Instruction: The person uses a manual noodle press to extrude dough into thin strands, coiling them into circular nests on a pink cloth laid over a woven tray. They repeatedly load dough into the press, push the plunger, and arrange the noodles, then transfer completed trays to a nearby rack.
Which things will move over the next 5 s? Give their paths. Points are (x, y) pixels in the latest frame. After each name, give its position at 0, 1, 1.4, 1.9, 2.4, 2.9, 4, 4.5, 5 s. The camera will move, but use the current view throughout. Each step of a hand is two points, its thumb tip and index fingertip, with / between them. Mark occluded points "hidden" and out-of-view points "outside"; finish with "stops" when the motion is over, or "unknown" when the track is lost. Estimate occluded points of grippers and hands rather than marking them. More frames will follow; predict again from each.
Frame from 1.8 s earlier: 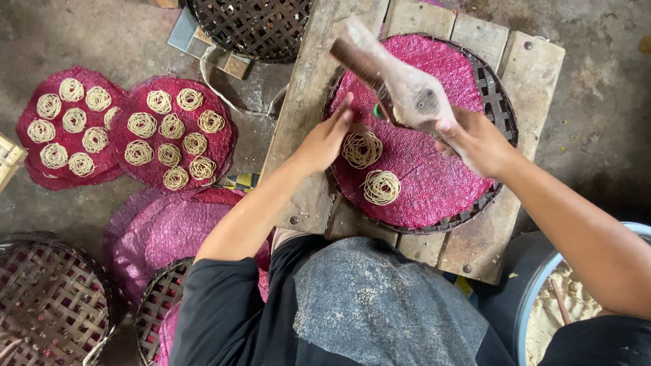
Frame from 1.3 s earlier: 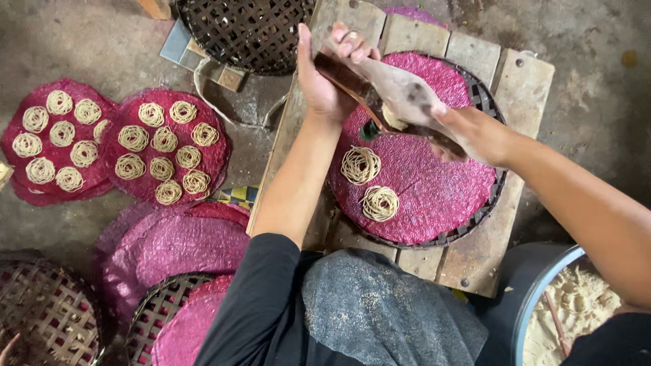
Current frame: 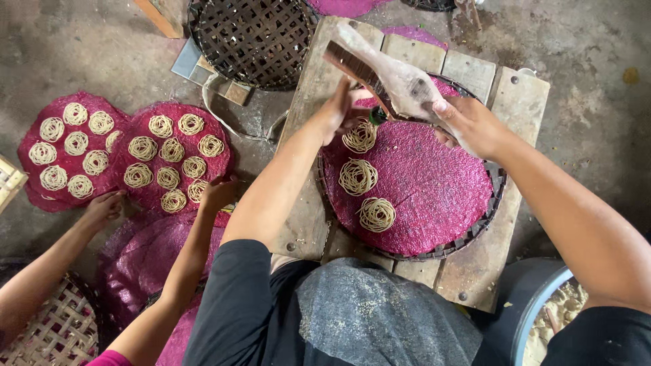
wooden noodle press: (402, 86) (404, 72) (405, 65) (425, 62) (461, 60) (521, 139) (517, 143) (551, 133) (554, 139)
left hand: (344, 71)/(372, 88) outside/(354, 26) outside/(356, 19) (364, 14)/(404, 32) (385, 85)/(387, 80) (381, 114)/(391, 107) (377, 113)/(388, 107) (325, 179)/(309, 153) (341, 124)/(360, 89)
right hand: (435, 102)/(429, 115) (437, 87)/(441, 115) (438, 81)/(440, 105) (462, 79)/(461, 103) (486, 94)/(470, 108) (544, 180)/(498, 180) (537, 183)/(500, 177) (558, 182)/(514, 169) (541, 189)/(516, 173)

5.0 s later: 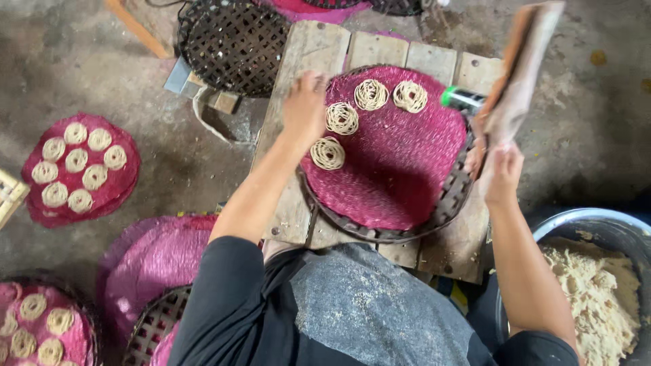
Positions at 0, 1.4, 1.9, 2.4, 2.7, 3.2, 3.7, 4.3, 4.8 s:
wooden noodle press: (506, 102) (402, 201) (400, 184) (416, 209) (395, 179) (395, 179) (376, 170) (419, 216) (421, 219)
woven tray lined with pink cloth: (387, 153) (378, 168) stops
wooden dough spatula: hidden hidden (579, 341) (579, 341) (579, 341) (579, 341) (579, 341) (579, 341) outside
left hand: (316, 112)/(330, 78) (389, 225)/(395, 224) (393, 209)/(394, 196) (426, 241)/(423, 164) (398, 210)/(411, 193) (380, 205)/(402, 193) (381, 203)/(385, 193) (408, 248)/(417, 231) (412, 249)/(417, 235)
right hand: (500, 147)/(480, 140) (496, 210)/(504, 188) (476, 204)/(489, 200) (451, 187)/(468, 169) (510, 180)/(503, 175) (451, 176)/(449, 158) (586, 260)/(593, 251) (550, 319)/(545, 302) (553, 349)/(547, 334)

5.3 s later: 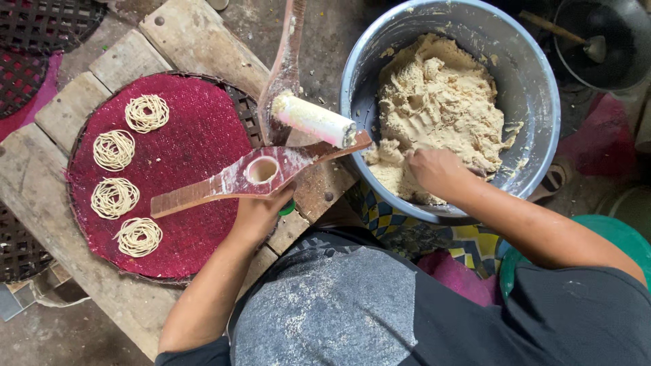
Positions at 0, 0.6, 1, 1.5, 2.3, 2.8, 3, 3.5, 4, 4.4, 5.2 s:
wooden noodle press: (273, 161) (343, 111) (353, 94) (357, 77) (368, 79) (364, 62) (372, 65) (361, 68) (356, 78) (359, 97) (284, 62)
wooden dough spatula: (463, 170) (481, 119) (482, 99) (506, 87) (502, 105) (413, 120) (453, 81) (439, 116) (531, 101) (488, 101) (502, 74)
left hand: (294, 190)/(287, 172) (368, 124)/(369, 87) (375, 118)/(369, 64) (385, 99)/(375, 38) (384, 93)/(378, 43) (388, 66)/(365, 4) (397, 76)/(371, 1) (367, 70)/(354, 15) (379, 100)/(369, 45) (382, 115)/(375, 47) (315, 83)/(297, 42)
right hand: (417, 166)/(418, 165) (456, 131)/(446, 124) (406, 112)/(407, 100) (435, 101)/(425, 80) (433, 111)/(420, 93) (422, 130)/(412, 112) (452, 109)/(447, 98) (442, 118)/(432, 115) (453, 103)/(460, 98) (415, 107)/(414, 101) (482, 82)/(490, 60)

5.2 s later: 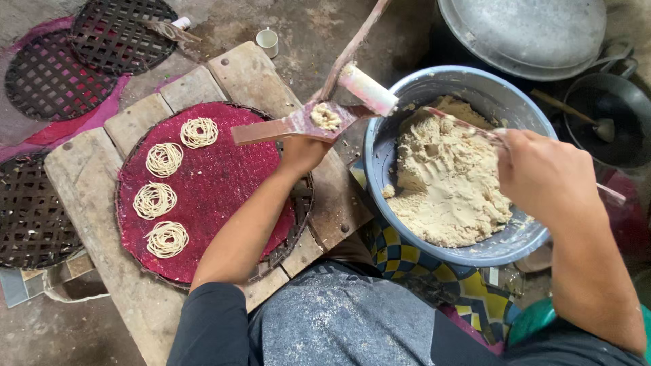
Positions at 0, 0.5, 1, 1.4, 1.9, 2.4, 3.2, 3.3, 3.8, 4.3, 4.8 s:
wooden noodle press: (323, 114) (353, 166) (320, 183) (293, 204) (261, 200) (317, 131) (234, 184) (230, 175) (221, 174) (225, 172) (235, 155)
woven tray lined with pink cloth: (213, 193) (213, 193) (213, 193) (213, 193) (213, 193) (218, 179) (138, 173) stops
wooden dough spatula: (514, 147) (478, 154) (446, 160) stops
left hand: (347, 134)/(337, 99) (360, 193)/(363, 170) (320, 201)/(309, 182) (310, 216)/(303, 199) (259, 235)/(254, 205) (153, 244)/(126, 233) (76, 168)/(122, 116) (92, 169)/(111, 125) (112, 171)/(128, 166) (116, 167)/(139, 161) (196, 169)/(221, 165)
right hand: (494, 153)/(502, 136) (480, 122)/(471, 76) (377, 154)/(391, 101) (316, 204)/(301, 197) (314, 231)/(284, 211) (337, 199)/(319, 164) (288, 165)/(288, 202) (282, 159)/(289, 195) (256, 167)/(289, 189) (248, 162)/(292, 185) (266, 157)/(281, 167)

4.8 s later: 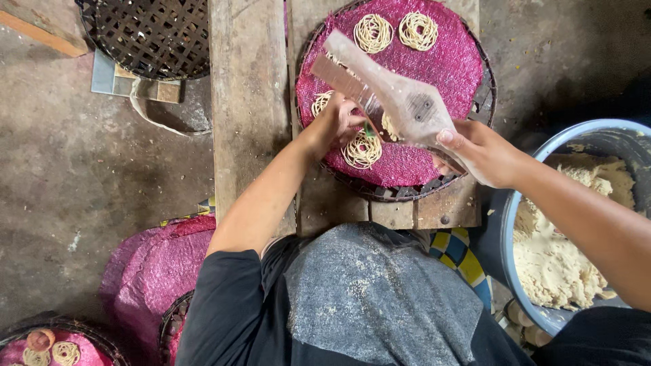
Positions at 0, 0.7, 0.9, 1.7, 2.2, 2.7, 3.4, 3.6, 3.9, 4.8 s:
wooden noodle press: (402, 107) (416, 92) (398, 73) (408, 57) (415, 50) (475, 100) (472, 86) (484, 77) (487, 65) (392, 109)
left hand: (346, 92)/(363, 100) (301, 4)/(345, 16) outside/(326, 13) outside (354, 57)/(362, 55) (347, 139)/(359, 136) (305, 137)/(295, 113) (319, 152)/(291, 125) (307, 109)/(297, 73) (292, 47)/(325, 64)
right hand: (441, 132)/(429, 144) (458, 102)/(441, 139) (436, 91)/(439, 132) (446, 74)/(452, 102) (450, 77)/(440, 86) (500, 149)/(451, 132) (494, 130)/(462, 106) (507, 120)/(472, 96) (511, 108)/(468, 90) (424, 117)/(438, 151)

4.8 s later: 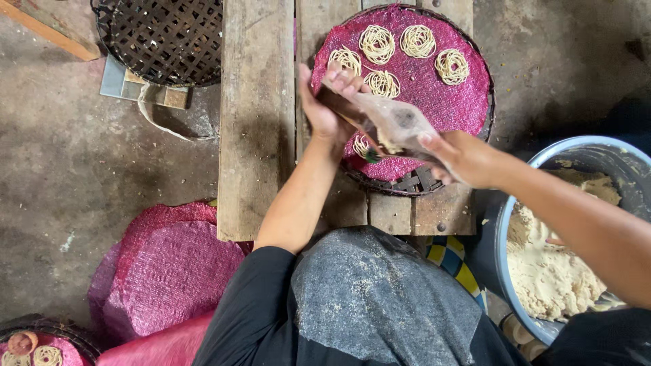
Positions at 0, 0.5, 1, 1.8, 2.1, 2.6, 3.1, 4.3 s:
wooden noodle press: (392, 124) (394, 121) (397, 108) (427, 100) (409, 108) (412, 100) (411, 95) (467, 76)
left hand: (299, 63)/(329, 80) (302, 59)/(330, 79) (345, 90)/(368, 103) (366, 119)/(372, 103) (330, 34)/(360, 62) (336, 34)/(362, 63) (335, 34)/(361, 58) (354, 133)/(366, 116)
right hand: (422, 133)/(435, 166) (424, 131)/(437, 160) (427, 128)/(433, 144) (459, 130)/(440, 139) (446, 123)/(441, 151) (443, 115)/(447, 132) (447, 112)/(452, 128) (484, 112)/(457, 124)

